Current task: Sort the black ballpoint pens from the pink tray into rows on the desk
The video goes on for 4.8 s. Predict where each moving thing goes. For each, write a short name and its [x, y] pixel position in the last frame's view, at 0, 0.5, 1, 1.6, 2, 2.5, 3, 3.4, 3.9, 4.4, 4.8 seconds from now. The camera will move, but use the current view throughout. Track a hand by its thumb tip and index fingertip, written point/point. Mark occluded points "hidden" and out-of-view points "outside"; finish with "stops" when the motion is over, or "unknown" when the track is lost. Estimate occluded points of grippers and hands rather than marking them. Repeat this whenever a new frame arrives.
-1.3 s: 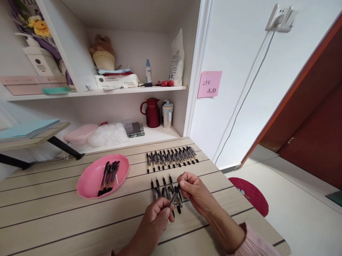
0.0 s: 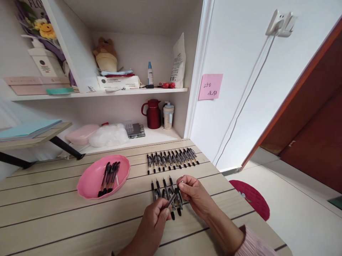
black ballpoint pen: [173, 198] [172, 195] [171, 195] [171, 196] [173, 195] [171, 196] [133, 176] [103, 172] [101, 179] stops
clear pen cap with black clip: hidden hidden hidden [188, 175] [181, 179] [178, 184] [140, 167] [104, 166] hidden hidden hidden
clear pen cap with black clip: hidden hidden hidden hidden hidden hidden [177, 200] [177, 200] [178, 194] [182, 184] [183, 187]
left hand: [171, 209]/[172, 214] [170, 207]/[171, 211] [169, 206]/[170, 209] [168, 207]/[170, 211] [168, 209]/[171, 213] [166, 209]/[169, 215] [129, 184]/[133, 181] [105, 177]/[102, 178] [158, 207]/[162, 204] [156, 205]/[161, 203] [156, 205]/[160, 204]
right hand: [180, 185]/[181, 186] [181, 183]/[178, 182] [182, 179]/[181, 181] [189, 173]/[188, 171] [183, 177]/[182, 175] [177, 184]/[177, 183] [182, 182]/[178, 179] [179, 183]/[180, 186] [182, 197]/[182, 194] [187, 189]/[187, 191] [186, 202]/[182, 203]

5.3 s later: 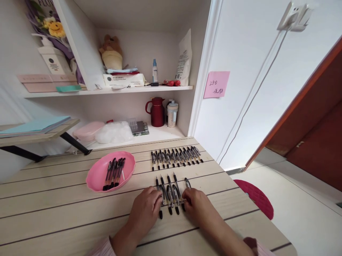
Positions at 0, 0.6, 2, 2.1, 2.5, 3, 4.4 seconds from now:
black ballpoint pen: [179, 193] [177, 190] [161, 188] [161, 187] [162, 187] [164, 189] [167, 192]
left hand: [161, 199]/[165, 199] [162, 199]/[166, 200] [162, 193]/[167, 193] [163, 193]/[168, 194] [163, 195]/[168, 188] [165, 197]/[170, 191] [168, 199]/[169, 200]
right hand: [191, 202]/[185, 202] [189, 203]/[185, 202] [170, 175]/[170, 178] [170, 175]/[169, 178] [172, 178]/[173, 178] [172, 181]/[170, 180] [172, 180]/[172, 183]

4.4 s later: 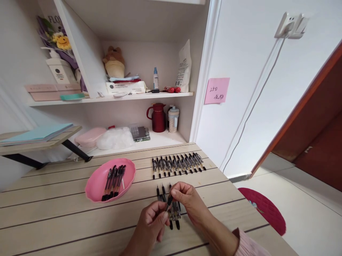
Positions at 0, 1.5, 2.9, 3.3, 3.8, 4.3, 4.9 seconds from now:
clear pen cap with black clip: hidden [186, 183] [173, 193] stops
left hand: [169, 212]/[171, 213] [168, 211]/[168, 210] [165, 212]/[162, 215] [166, 210]/[161, 213] [164, 212]/[161, 214] [167, 213]/[169, 208] [168, 212]/[171, 207]
right hand: [174, 192]/[173, 194] [189, 188]/[188, 188] [167, 199]/[168, 197] [174, 192]/[168, 187] [169, 194]/[169, 195] [170, 193]/[171, 193] [171, 191]/[170, 188]

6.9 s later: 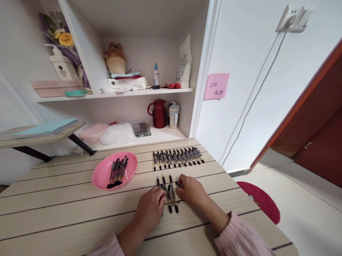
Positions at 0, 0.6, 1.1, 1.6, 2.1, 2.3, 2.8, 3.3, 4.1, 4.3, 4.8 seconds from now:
black ballpoint pen: [174, 194] [174, 194] [171, 190] [175, 191] [159, 198] [153, 198] [157, 188] stops
left hand: [163, 198]/[168, 200] [163, 198]/[167, 200] [163, 197]/[167, 200] [165, 199]/[169, 202] [160, 186]/[164, 188] [161, 188]/[164, 190] [163, 191]/[167, 194] [164, 192]/[169, 193] [164, 194]/[169, 184] [164, 195]/[170, 184] [166, 195]/[170, 187]
right hand: [181, 189]/[180, 186] [183, 198]/[179, 198] [179, 203]/[176, 202] [190, 206]/[183, 202] [176, 207]/[175, 210] [174, 193]/[172, 193] [169, 176]/[168, 175] [171, 176]/[170, 169] [168, 181]/[167, 174] [168, 183]/[167, 177] [169, 183]/[171, 185]

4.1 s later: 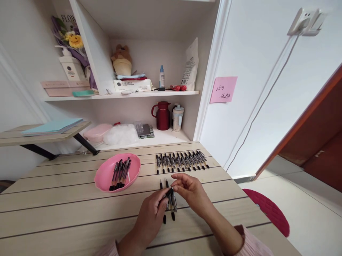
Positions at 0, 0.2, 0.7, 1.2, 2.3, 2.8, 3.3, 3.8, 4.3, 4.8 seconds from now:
left hand: [169, 200]/[174, 189] [169, 201]/[174, 190] [170, 201]/[174, 192] [169, 201]/[173, 194] [170, 199]/[174, 200] [171, 199]/[173, 201] [171, 198]/[173, 202] [171, 198]/[173, 201] [169, 199]/[172, 196] [170, 200]/[174, 200]
right hand: [173, 187]/[172, 178] [173, 188]/[172, 182] [174, 189]/[176, 191] [176, 187]/[174, 187] [173, 192]/[173, 189] [173, 194]/[174, 190] [172, 193]/[172, 189] [175, 189]/[175, 187] [186, 187]/[185, 183] [177, 183]/[176, 181]

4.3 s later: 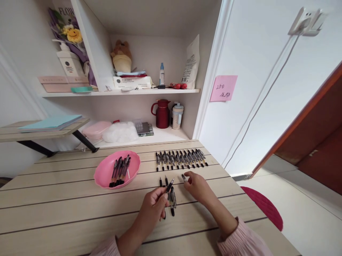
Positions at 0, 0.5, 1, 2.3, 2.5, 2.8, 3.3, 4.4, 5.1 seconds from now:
black ballpoint pen: [166, 191] [168, 192] [169, 193] [119, 162] hidden hidden hidden hidden hidden
black ballpoint pen: [170, 201] [170, 201] [170, 201] [170, 201] [170, 201] [170, 201] [172, 195] [161, 177] [169, 183]
clear pen cap with black clip: [185, 178] [179, 178] [175, 184] [121, 156] hidden hidden hidden hidden hidden
clear pen cap with black clip: [174, 197] [174, 197] [174, 197] [174, 197] [174, 197] [173, 195] [174, 194] [174, 190] [176, 193]
left hand: [169, 195]/[171, 192] [169, 196]/[174, 196] [168, 199]/[174, 199] [122, 163]/[122, 167] [133, 167]/[134, 168] [164, 202]/[167, 198] [177, 210]/[172, 211] [160, 191]/[155, 188] [157, 192]/[161, 185]
right hand: [185, 183]/[184, 180] [177, 179]/[176, 178] [171, 187]/[171, 188] [174, 180]/[173, 184] [176, 180]/[176, 184] [177, 188]/[177, 191] [174, 190]/[177, 190] [180, 199]/[177, 200] [186, 174]/[186, 173]

